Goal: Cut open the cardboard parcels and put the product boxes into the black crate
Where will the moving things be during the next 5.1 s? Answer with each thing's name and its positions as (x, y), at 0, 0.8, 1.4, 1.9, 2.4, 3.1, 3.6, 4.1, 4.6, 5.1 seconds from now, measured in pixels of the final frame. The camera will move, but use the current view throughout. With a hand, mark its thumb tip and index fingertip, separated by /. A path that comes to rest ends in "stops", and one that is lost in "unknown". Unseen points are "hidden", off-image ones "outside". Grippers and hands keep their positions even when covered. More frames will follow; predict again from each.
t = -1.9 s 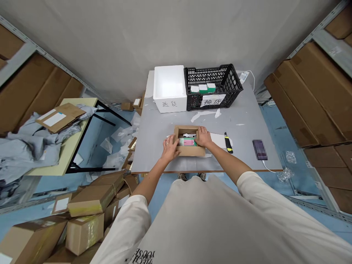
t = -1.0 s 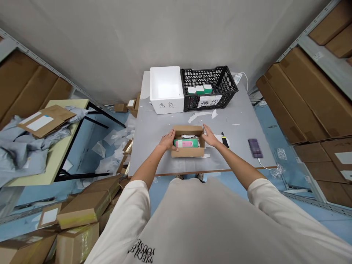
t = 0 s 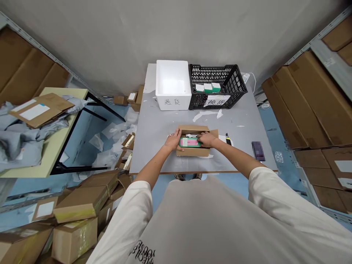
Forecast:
open cardboard box with paper padding: (194, 141) (193, 141) (193, 142) (193, 138) (191, 139) (193, 139) (189, 136) (169, 131) (167, 135) (167, 133)
green and white product box: (191, 142) (190, 141) (205, 131) (232, 125) (225, 130) (223, 134) stops
left hand: (183, 152)/(182, 129) (183, 151)/(182, 129) (183, 151)/(181, 129) (183, 149)/(182, 130) (188, 149)/(187, 138) (191, 149)/(190, 146) (182, 146)/(185, 147) (162, 145)/(166, 144) (179, 141)/(182, 136) (216, 141)/(218, 138)
right hand: (202, 146)/(199, 143) (200, 145)/(195, 138) (219, 141)/(214, 130) (241, 131)/(240, 121) (230, 136)/(233, 131) (210, 147)/(208, 142) (206, 146)/(204, 147) (185, 140)/(184, 141) (193, 139)/(189, 138) (231, 140)/(229, 136)

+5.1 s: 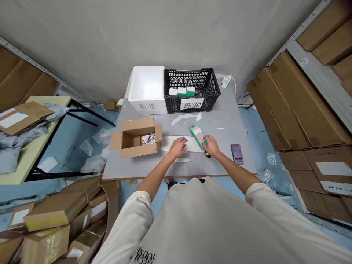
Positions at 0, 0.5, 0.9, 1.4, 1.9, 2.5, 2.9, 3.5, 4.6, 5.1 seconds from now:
left hand: (185, 145)/(188, 142) (205, 152)/(198, 141) (205, 151)/(197, 139) (200, 149)/(193, 136) (195, 142)/(192, 129) (193, 139)/(193, 129) (194, 143)/(192, 133) (196, 144)/(193, 131) (195, 145)/(194, 140) (194, 145)/(193, 142)
right hand: (204, 143)/(203, 139) (210, 148)/(207, 139) (207, 147)/(203, 141) (203, 143)/(201, 137) (200, 140)/(199, 128) (199, 138)/(196, 127) (199, 143)/(197, 132) (200, 130)/(201, 126) (202, 137)/(197, 136) (195, 142)/(197, 139)

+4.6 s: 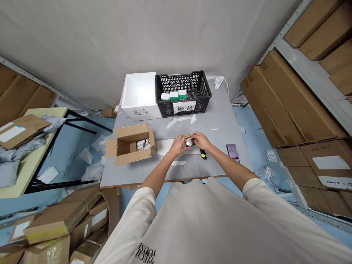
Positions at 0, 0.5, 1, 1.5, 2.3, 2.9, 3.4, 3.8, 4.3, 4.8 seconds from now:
pink bottle: (189, 142) (188, 141) (188, 141) (191, 138) (190, 130) stops
left hand: (189, 148)/(187, 143) (188, 148)/(186, 146) (186, 148)/(186, 140) (188, 148)/(187, 133) (194, 138)/(187, 129) (192, 136)/(186, 127) (192, 136)/(186, 125) (191, 133)/(185, 125) (191, 133)/(185, 124) (193, 135)/(187, 125)
right hand: (195, 139)/(190, 139) (189, 145)/(190, 142) (188, 146)/(188, 140) (192, 137)/(195, 132) (193, 121)/(194, 115) (191, 132)/(191, 127) (191, 131)/(193, 127) (191, 130)/(192, 127) (193, 131)/(194, 127) (193, 130)/(196, 127)

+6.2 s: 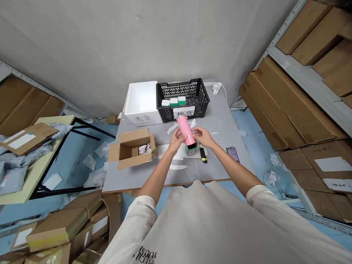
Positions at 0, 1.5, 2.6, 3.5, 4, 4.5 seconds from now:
pink bottle: (185, 131) (192, 134) (191, 145) (191, 146) hidden hidden
left hand: (187, 135)/(183, 129) (191, 144)/(190, 134) (183, 149)/(185, 144) (186, 146)/(183, 142) (185, 146)/(187, 143) (190, 149)/(189, 145)
right hand: (192, 136)/(192, 131) (193, 135)/(194, 122) (191, 151)/(192, 142) (196, 143)/(196, 139) (199, 142)/(195, 138) (197, 147)/(194, 144)

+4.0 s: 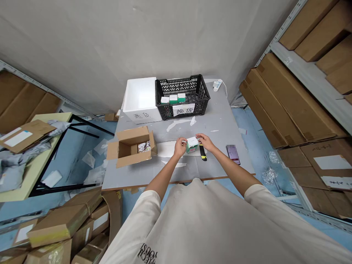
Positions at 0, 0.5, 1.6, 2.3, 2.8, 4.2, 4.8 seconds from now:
green and white product box: (193, 144) (191, 143) (191, 144) (190, 126) (195, 84) (189, 97) (189, 97)
left hand: (185, 144)/(187, 141) (189, 147)/(189, 143) (188, 148)/(189, 144) (179, 142)/(182, 140) (180, 136)/(183, 134) (180, 134)/(182, 132) (164, 134)/(167, 131)
right hand: (198, 140)/(195, 136) (196, 145)/(194, 142) (194, 151)/(193, 146) (194, 130)/(195, 122) (196, 89)/(199, 80) (191, 103)/(190, 101) (171, 126)/(168, 126)

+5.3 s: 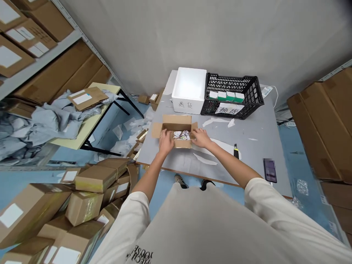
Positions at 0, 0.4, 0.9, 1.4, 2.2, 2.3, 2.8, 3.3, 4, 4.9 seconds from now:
open cardboard box with paper padding: (177, 132) (178, 134) (172, 131) (134, 135) (149, 164) (149, 164) (149, 164) (149, 164) (149, 164) hidden
small sealed parcel with white label: (23, 254) (23, 254) (23, 254) (23, 254) (23, 254) (23, 254) (23, 254) (23, 254) outside (37, 239)
left hand: (173, 140)/(173, 133) (170, 146)/(168, 138) (165, 143)/(163, 142) (129, 151)/(126, 149) (100, 174)/(99, 170) (98, 178)/(96, 173) (80, 206)/(74, 201) (35, 263)/(29, 260) unknown
right hand: (191, 140)/(191, 135) (190, 145)/(190, 141) (187, 139)/(185, 139) (152, 140)/(152, 140) (119, 154)/(117, 154) (115, 157)/(113, 158) (91, 180)/(88, 183) (50, 233)/(48, 235) outside (28, 251)/(31, 239)

